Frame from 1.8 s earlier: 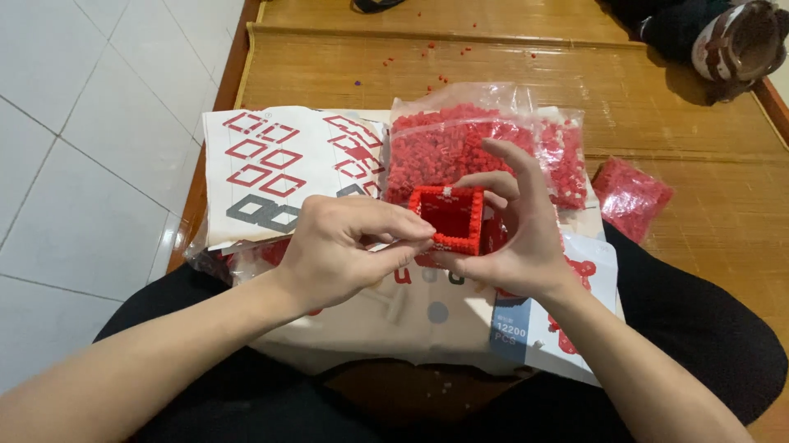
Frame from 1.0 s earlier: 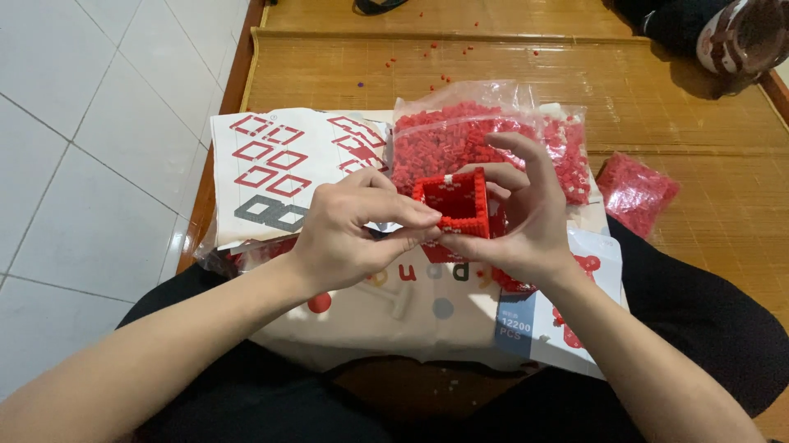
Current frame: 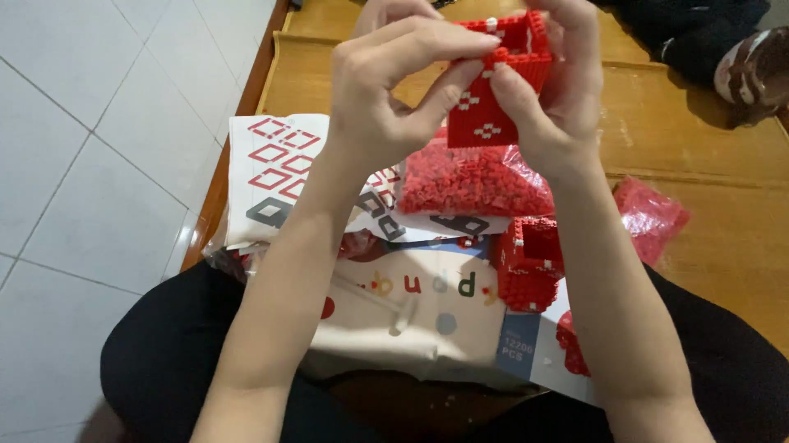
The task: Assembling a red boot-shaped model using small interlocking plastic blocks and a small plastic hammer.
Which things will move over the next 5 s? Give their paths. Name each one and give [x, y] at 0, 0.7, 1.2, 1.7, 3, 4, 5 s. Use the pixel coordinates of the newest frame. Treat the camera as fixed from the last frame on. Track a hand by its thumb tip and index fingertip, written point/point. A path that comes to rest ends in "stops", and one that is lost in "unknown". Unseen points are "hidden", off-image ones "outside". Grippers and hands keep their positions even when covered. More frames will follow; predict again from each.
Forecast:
red boot-shaped block model: [496, 84] [471, 140] [447, 188] [455, 251] [444, 264] stops
small red block strip: hidden hidden hidden hidden hidden [509, 266] [523, 291]
left hand: [470, 71]/[487, 48] [425, 148]/[445, 117] [418, 200]/[437, 193] [416, 271]/[437, 261] [431, 205]/[439, 199] [484, 303]/[494, 271] [488, 306]/[506, 292]
right hand: [496, 75]/[530, 5] [469, 131]/[480, 98] [440, 205]/[457, 129] [439, 283]/[454, 197] [473, 259]/[473, 171] [509, 250]/[529, 256] [523, 267]/[544, 278]

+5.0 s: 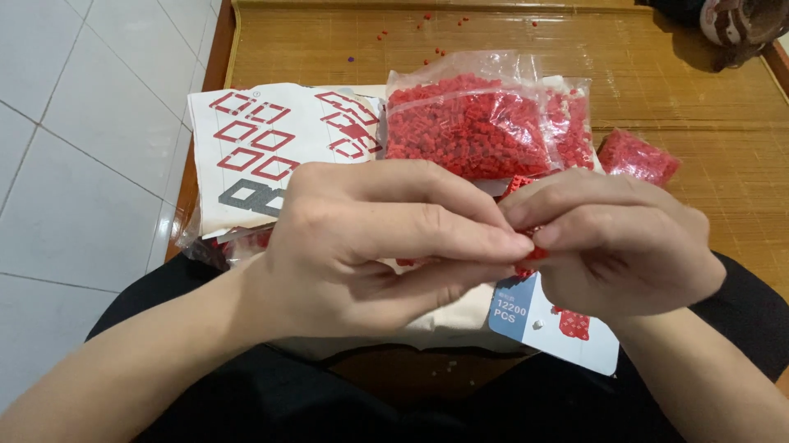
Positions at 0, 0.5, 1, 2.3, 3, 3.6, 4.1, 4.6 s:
small red block strip: [530, 250] [527, 200] hidden hidden [528, 205] [530, 186] [521, 223] [503, 266]
left hand: [492, 269]/[515, 251] [453, 205]/[459, 181] [426, 245]/[447, 214] [418, 252]/[436, 224] [326, 230]/[309, 231] [279, 264]/[277, 260] [473, 234]/[496, 207] [491, 290]/[489, 257]
right hand: [527, 224]/[552, 234] [506, 209]/[538, 193] [486, 250]/[481, 220] [512, 258]/[499, 220] [494, 200]/[521, 190] [521, 178]/[566, 134] [523, 231]/[545, 216] [504, 277]/[529, 268]

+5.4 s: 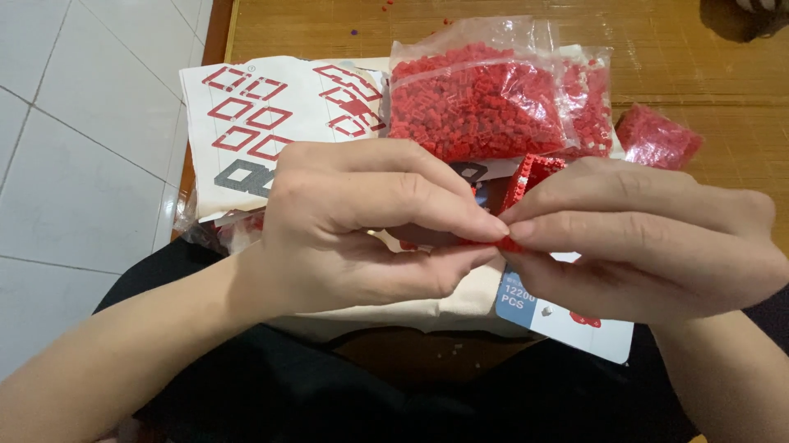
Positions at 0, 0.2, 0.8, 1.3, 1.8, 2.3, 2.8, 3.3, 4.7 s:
small red block strip: [507, 242] [509, 231] [492, 193] [485, 174] [481, 170] [504, 158] [508, 166] [503, 165] [511, 176]
left hand: [480, 260]/[492, 231] [482, 250]/[490, 221] [480, 204]/[485, 176] [469, 195]/[472, 181] [468, 183]/[468, 170] [471, 176]/[487, 155] [469, 166]/[498, 161] [474, 165]/[495, 151] [487, 182]/[501, 180]
right hand: [501, 255]/[525, 230] [496, 234]/[519, 217] [506, 189]/[514, 178] [502, 186]/[500, 181] [497, 172]/[500, 159] [500, 176]/[525, 150] [500, 176]/[523, 151] [501, 175]/[521, 155] [503, 194]/[530, 175]

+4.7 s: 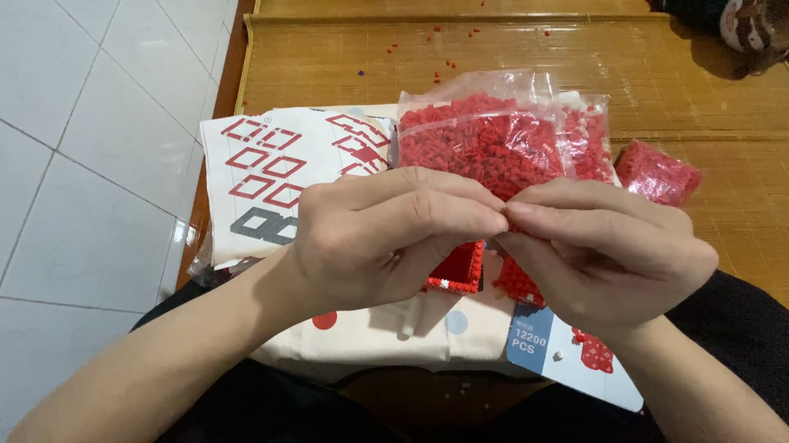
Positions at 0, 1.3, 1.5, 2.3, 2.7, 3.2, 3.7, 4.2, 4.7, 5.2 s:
small red block strip: [504, 218] [500, 234] [494, 232] [493, 243] [508, 246] [512, 244] [516, 242] [520, 240] [513, 244] [503, 244]
left hand: [482, 226]/[493, 226] [475, 223]/[488, 238] [470, 208]/[485, 233] [472, 202]/[490, 227] [491, 234]/[497, 240] [482, 244]/[488, 249] [470, 240]/[492, 243] [474, 243]/[480, 235] [472, 247]/[483, 250] [472, 253]/[477, 241]
right hand: [500, 231]/[523, 215] [488, 239]/[511, 228] [482, 237]/[501, 229] [479, 243]/[503, 237] [501, 234]/[520, 231] [508, 231]/[516, 244] [510, 226]/[521, 229] [505, 244]/[532, 219] [510, 263]/[539, 236] [506, 259]/[517, 232]

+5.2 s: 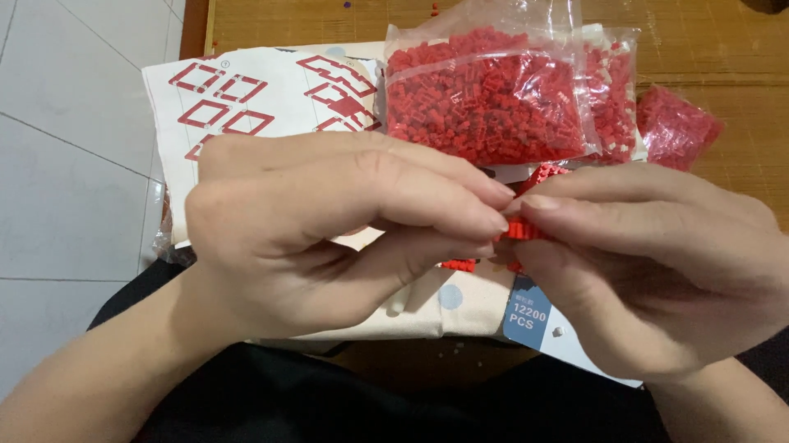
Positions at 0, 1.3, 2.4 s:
small red block strip: [523, 229] [512, 210] [513, 210]
left hand: [480, 244]/[489, 232] [476, 232]/[484, 211] [477, 226]/[488, 197]
right hand: [521, 243]/[541, 210] [520, 233]/[536, 205] [518, 232]/[553, 188]

